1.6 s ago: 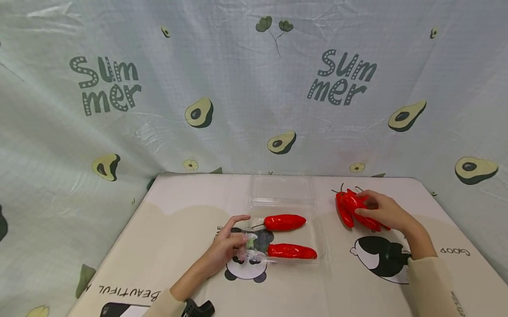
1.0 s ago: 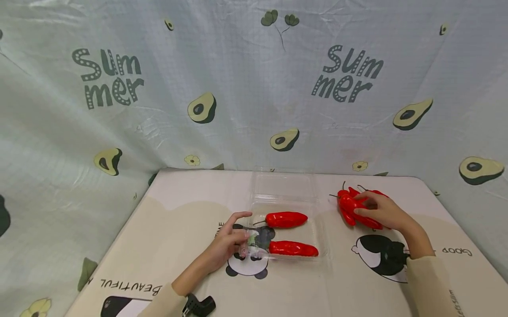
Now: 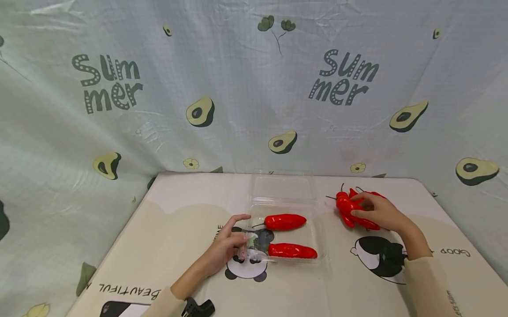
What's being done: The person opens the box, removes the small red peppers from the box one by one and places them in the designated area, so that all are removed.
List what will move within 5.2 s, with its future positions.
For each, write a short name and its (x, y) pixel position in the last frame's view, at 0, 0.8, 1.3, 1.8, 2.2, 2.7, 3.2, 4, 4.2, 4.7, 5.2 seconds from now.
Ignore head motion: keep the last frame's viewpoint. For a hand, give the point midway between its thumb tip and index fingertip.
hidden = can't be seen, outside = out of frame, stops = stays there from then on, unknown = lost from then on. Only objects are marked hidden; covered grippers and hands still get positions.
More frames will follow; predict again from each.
small red pepper: (353, 210) (354, 209) (353, 213) (351, 213) (348, 214) (346, 215) (342, 217) (339, 219) stops
right hand: (347, 207) (349, 205) (345, 204) (342, 205) (341, 205) (338, 205) (334, 207) (329, 211) (328, 213) stops

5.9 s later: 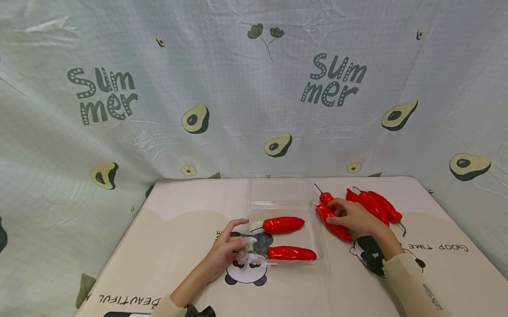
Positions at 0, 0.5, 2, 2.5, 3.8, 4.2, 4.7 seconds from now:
small red pepper: (333, 222) (333, 223) (331, 222) (331, 222) (331, 221) (332, 221) (347, 214)
right hand: (324, 216) (323, 216) (322, 216) (322, 216) (322, 215) (323, 213) (334, 205)

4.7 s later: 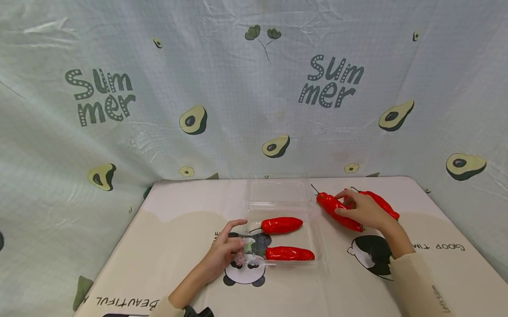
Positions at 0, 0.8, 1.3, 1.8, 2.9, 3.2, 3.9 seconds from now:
small red pepper: (344, 214) (396, 198) (401, 200) (397, 204) stops
right hand: (332, 206) (390, 190) (400, 194) (398, 204) (405, 196) (393, 183) (305, 194)

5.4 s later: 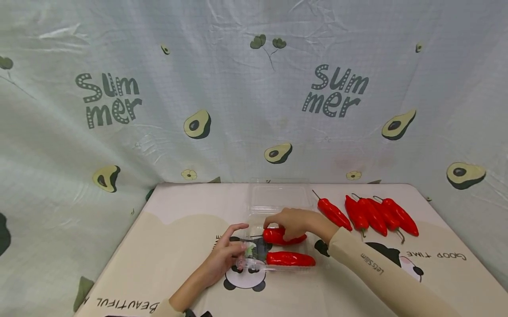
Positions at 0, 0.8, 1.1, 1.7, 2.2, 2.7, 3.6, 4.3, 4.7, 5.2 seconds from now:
small red pepper: (283, 236) (304, 220) (331, 224) (365, 251) (369, 260) (368, 258) (362, 256) stops
right hand: (271, 237) (293, 216) (321, 217) (354, 243) (359, 248) (359, 245) (290, 242) (280, 259) (279, 260) (281, 252)

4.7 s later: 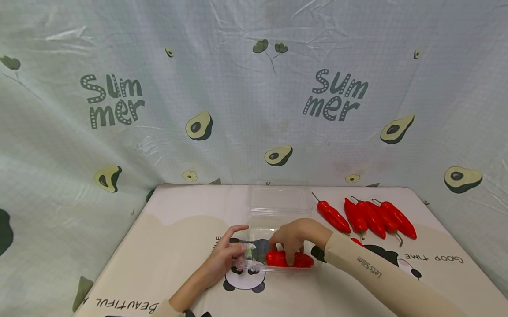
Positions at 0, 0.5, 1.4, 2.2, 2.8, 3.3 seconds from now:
small red pepper: (290, 260) (289, 251) (317, 233) (384, 250) (394, 268) (395, 269)
right hand: (278, 261) (281, 253) (310, 233) (376, 245) (384, 259) (385, 258)

